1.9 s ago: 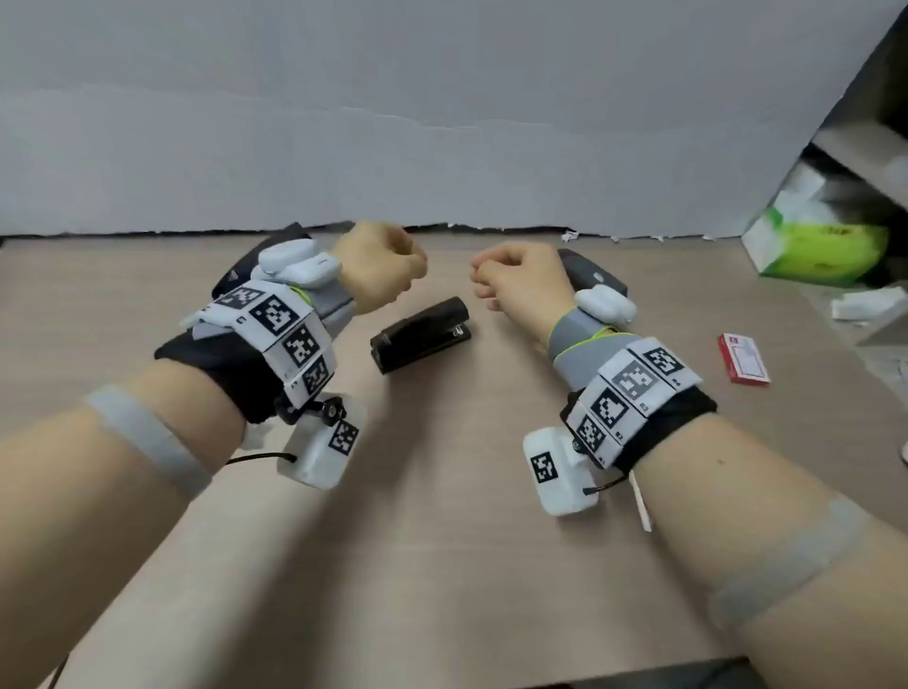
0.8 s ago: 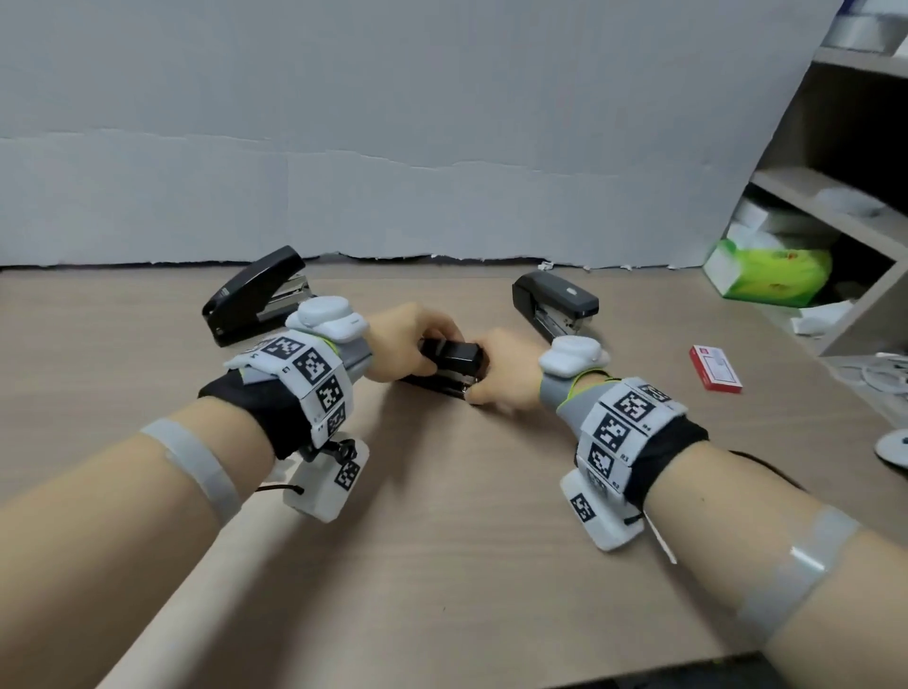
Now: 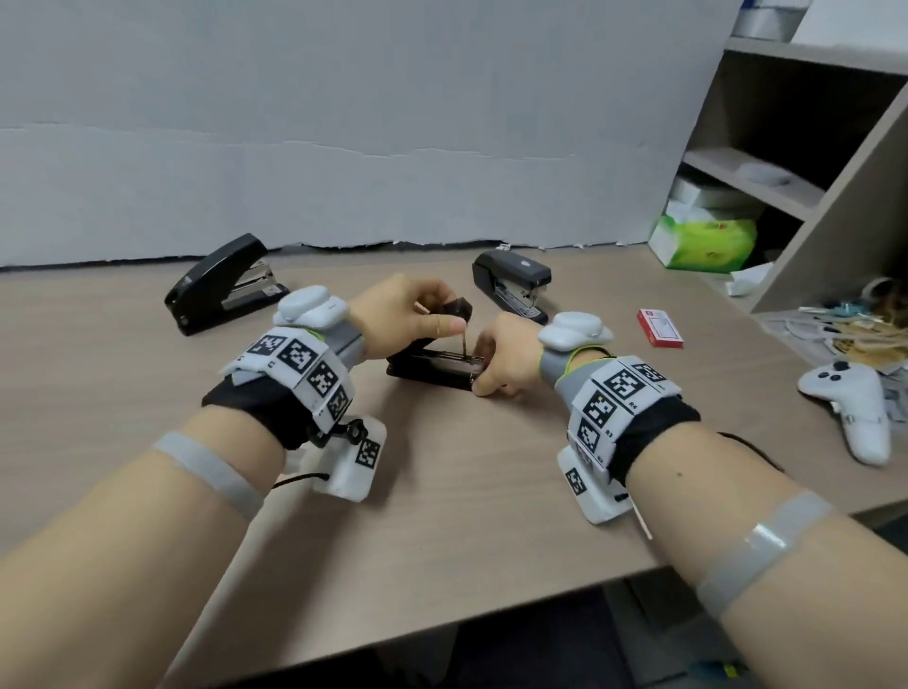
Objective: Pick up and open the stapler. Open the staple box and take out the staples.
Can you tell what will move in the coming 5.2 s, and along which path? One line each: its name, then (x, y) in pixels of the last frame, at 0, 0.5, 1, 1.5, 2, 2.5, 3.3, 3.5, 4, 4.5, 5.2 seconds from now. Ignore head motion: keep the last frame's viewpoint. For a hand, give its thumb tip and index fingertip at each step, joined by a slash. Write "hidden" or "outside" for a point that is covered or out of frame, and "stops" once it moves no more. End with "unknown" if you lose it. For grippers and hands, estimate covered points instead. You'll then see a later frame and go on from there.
small black stapler: (434, 355) (396, 359) (396, 361) (446, 357) (463, 346) (464, 346) (416, 351) stops
red and white staple box: (660, 327) (660, 327) (660, 327) (653, 323) (647, 319) (574, 340) (467, 308) (439, 314) (426, 320) (409, 293) (427, 313)
left hand: (463, 323)/(457, 314) (303, 322)/(321, 301) (307, 332)/(329, 306) (437, 357)/(441, 347) (452, 344)/(455, 334) (454, 345)/(455, 335) (458, 282)/(469, 314) (439, 312)/(445, 316) (415, 333)/(416, 300) (378, 298)/(384, 274) (390, 317)/(399, 301)
right hand: (476, 391)/(484, 377) (474, 394)/(477, 377) (475, 391)/(475, 374) (550, 336)/(552, 326) (648, 326)/(664, 319) (572, 351)/(569, 343) (454, 289)/(462, 305) (456, 290)/(459, 303) (452, 308)/(446, 306) (431, 316)/(431, 280) (426, 312)/(431, 296)

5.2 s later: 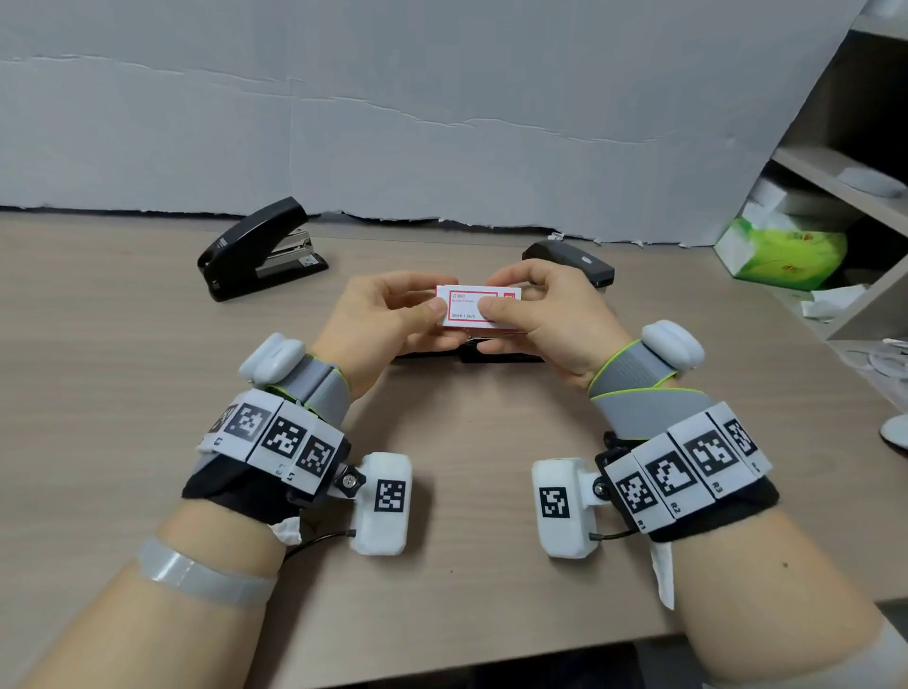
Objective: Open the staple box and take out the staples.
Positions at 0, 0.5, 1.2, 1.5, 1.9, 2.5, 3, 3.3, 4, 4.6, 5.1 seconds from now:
red and white staple box: (478, 307) (480, 315) (484, 309) (479, 287) (455, 300) (463, 324) (475, 319) (483, 354) (482, 418) stops
strip of staples: hidden hidden hidden hidden hidden (431, 299) (445, 267) (478, 281) (499, 332) (484, 277) (458, 268)
left hand: (441, 309)/(451, 292) (432, 312)/(446, 296) (420, 285)/(443, 280) (429, 265)/(433, 242) (454, 326)/(445, 280) (460, 341)/(458, 295) (458, 331)/(453, 292) (461, 373)/(466, 331) (485, 394)/(472, 369) (479, 266)/(486, 280) (451, 254)/(455, 268)
right hand: (481, 308)/(488, 291) (489, 315)/(491, 306) (501, 314)/(496, 300) (490, 287)/(485, 279) (448, 286)/(453, 280) (441, 317)/(446, 316) (443, 259)/(448, 271) (475, 271)/(472, 272) (495, 323)/(492, 317) (485, 277)/(498, 271) (475, 265)/(479, 263)

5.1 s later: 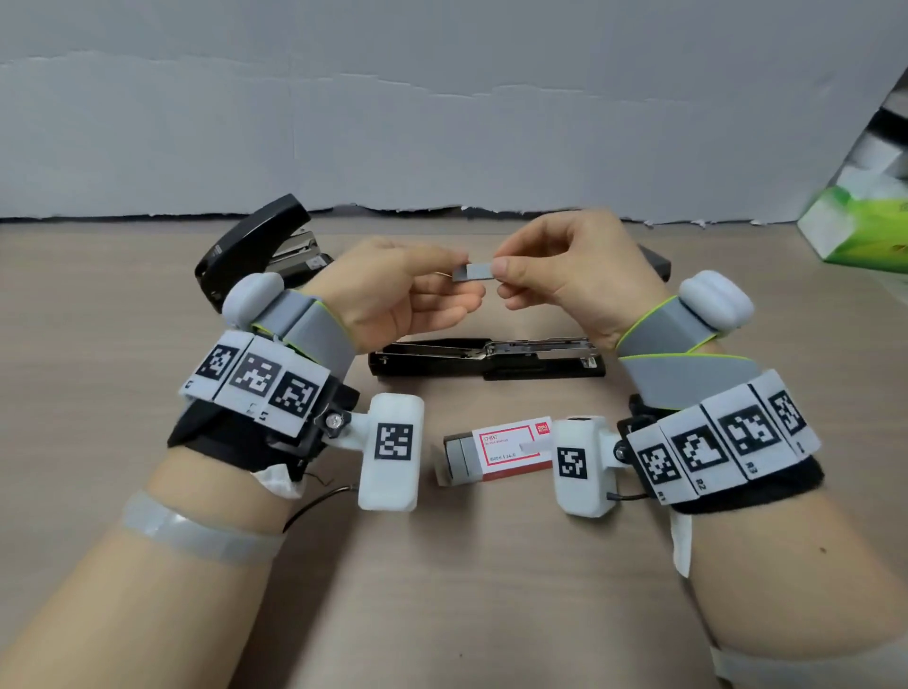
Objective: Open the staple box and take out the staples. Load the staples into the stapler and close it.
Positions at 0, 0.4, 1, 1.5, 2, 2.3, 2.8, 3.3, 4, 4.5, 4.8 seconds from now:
strip of staples: (475, 271) (513, 280) (516, 333) (529, 347) (527, 346) (528, 346) (528, 351) (527, 352) hidden hidden hidden
short piece of staple strip: hidden hidden (443, 289) (413, 295) (410, 298) (394, 314) (400, 318) (398, 318) (396, 309) (537, 281) (551, 305)
left hand: (466, 256)/(472, 271) (493, 290)/(502, 279) (436, 287)/(438, 291) (404, 299)/(405, 300) (405, 305)/(405, 301) (418, 353)/(410, 311) (401, 377)/(415, 320) (404, 379)/(414, 319) (409, 348)/(415, 301) (523, 271)/(520, 296) (554, 325)/(553, 304)
right hand: (495, 267)/(500, 264) (530, 282)/(528, 271) (517, 337)/(524, 335) (530, 351)/(532, 345) (533, 350)/(531, 345) (532, 352)/(532, 344) (535, 364)/(534, 346) (585, 365)/(528, 354) (600, 343)/(557, 325) (537, 290)/(541, 287) (551, 315)/(553, 326)

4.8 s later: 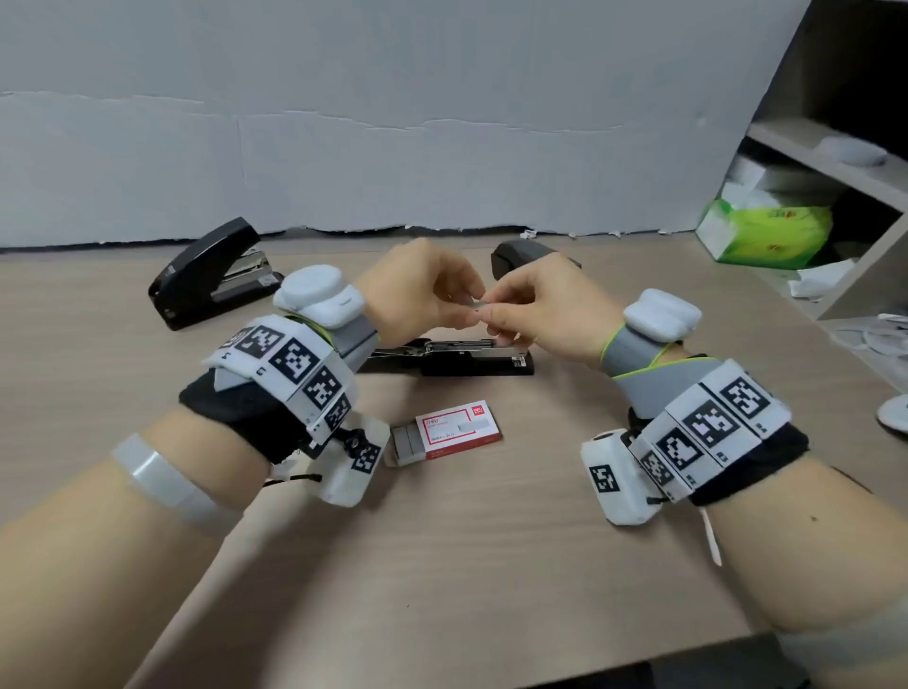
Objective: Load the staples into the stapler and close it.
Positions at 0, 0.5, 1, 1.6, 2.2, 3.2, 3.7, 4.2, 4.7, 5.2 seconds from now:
small black stapler: (440, 358) (457, 359) (458, 361) (458, 362) (459, 360) (429, 352) (433, 350) (470, 339) (500, 349) (422, 314)
dark grey stapler: (528, 256) (528, 256) (528, 256) (528, 256) (528, 256) (528, 256) (528, 256) (528, 256) (528, 256) (536, 283)
short piece of staple strip: (477, 303) (477, 345) (476, 344) (481, 345) (483, 345) hidden hidden hidden hidden hidden
left hand: (480, 320)/(479, 303) (469, 350)/(471, 340) (461, 348)/(465, 337) (475, 355)/(476, 336) (473, 338)/(471, 331) (348, 366)/(357, 345) (357, 330)/(364, 305) (492, 325)/(490, 299) (506, 364)/(516, 334) (437, 326)/(411, 315)
right hand: (477, 311)/(480, 321) (522, 384)/(531, 362) (514, 377)/(528, 349) (514, 378)/(527, 350) (515, 378)/(528, 351) (513, 380)/(528, 352) (509, 384)/(526, 358) (511, 384)/(527, 358) (515, 381)/(527, 356) (549, 276)/(591, 267)

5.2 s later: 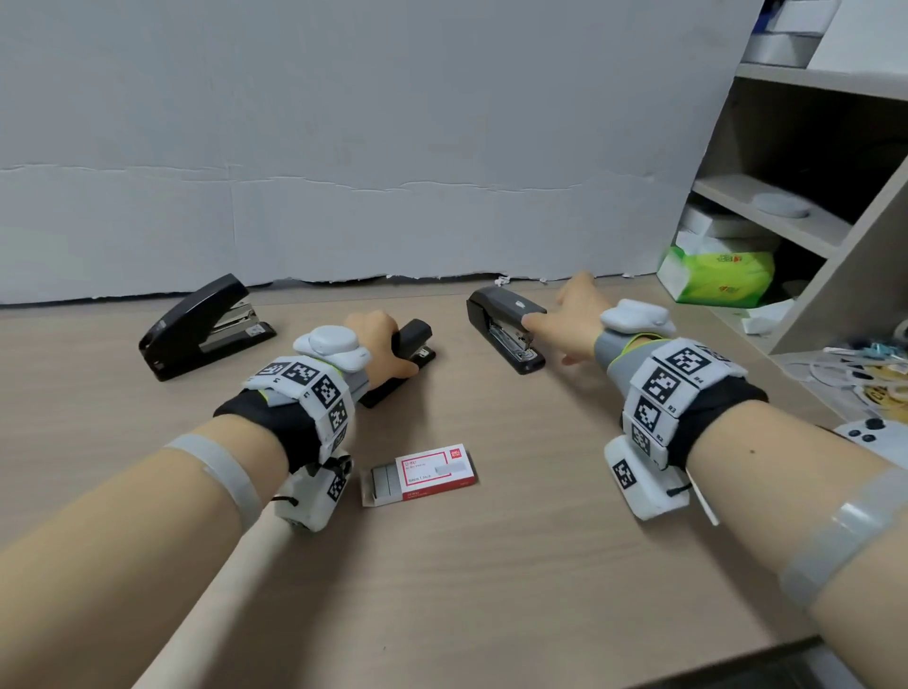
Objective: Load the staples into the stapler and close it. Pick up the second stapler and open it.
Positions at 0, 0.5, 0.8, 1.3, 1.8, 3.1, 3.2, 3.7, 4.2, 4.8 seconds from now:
small black stapler: (399, 359) (393, 348) (392, 354) (410, 332) stops
dark grey stapler: (506, 327) (504, 326) (500, 342) (473, 391) (461, 395) (404, 399) (403, 398) (392, 399) (389, 399) (363, 387)
left hand: (414, 370)/(390, 360) (421, 360)/(386, 349) (412, 337)/(397, 309) (412, 381)/(428, 365) (465, 405)/(465, 373) (320, 328)/(336, 322) (307, 338)/(332, 325) (303, 355)/(320, 337) (285, 272)/(269, 253) (387, 492)/(385, 454)
right hand: (515, 321)/(555, 312) (494, 322)/(524, 325) (521, 341)/(521, 332) (507, 386)/(488, 364) (489, 419)/(481, 374) (490, 434)/(497, 404) (491, 431)/(499, 404) (489, 433)/(498, 405) (489, 428)/(493, 382) (419, 477)/(410, 434)

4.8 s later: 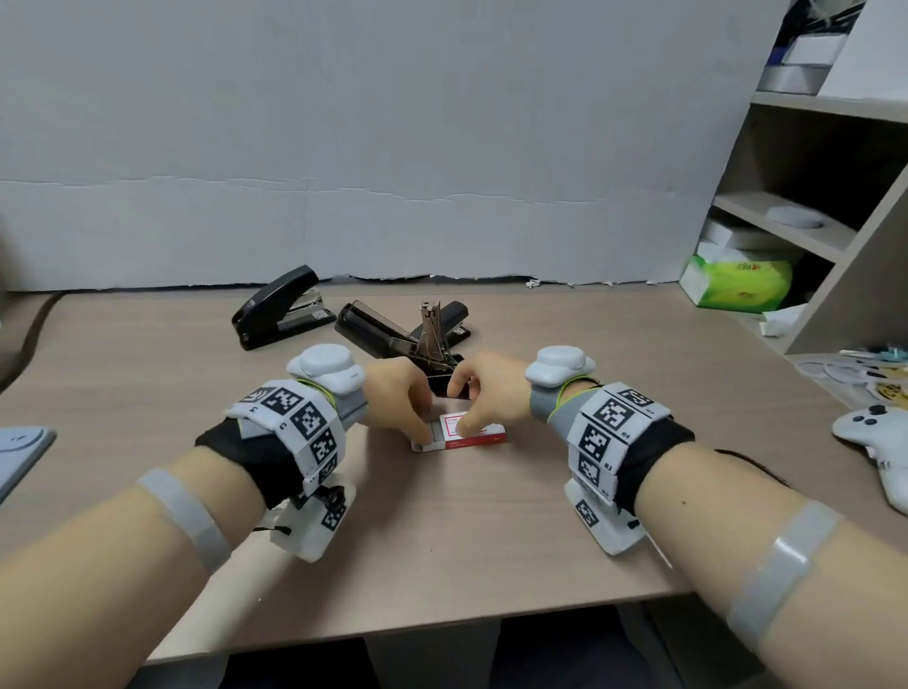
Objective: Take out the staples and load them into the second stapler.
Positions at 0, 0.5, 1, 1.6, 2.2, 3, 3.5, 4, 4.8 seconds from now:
red and white staple box: (461, 432) (460, 430) (466, 411) (466, 408) (465, 405) (464, 405) (464, 413) (466, 411) (467, 437)
left hand: (432, 440)/(430, 413) (416, 424)/(426, 405) (424, 392)/(440, 399) (431, 401)/(433, 399) (444, 394)/(423, 399) (450, 395)/(435, 403) (435, 388)/(421, 396) (441, 385)/(430, 396) (440, 383)/(428, 401)
right hand: (459, 430)/(451, 397) (457, 452)/(452, 418) (465, 433)/(458, 399) (466, 428)/(462, 397) (462, 424)/(461, 397) (463, 424)/(462, 399) (464, 434)/(461, 405) (462, 431)/(461, 404) (448, 436)/(448, 405)

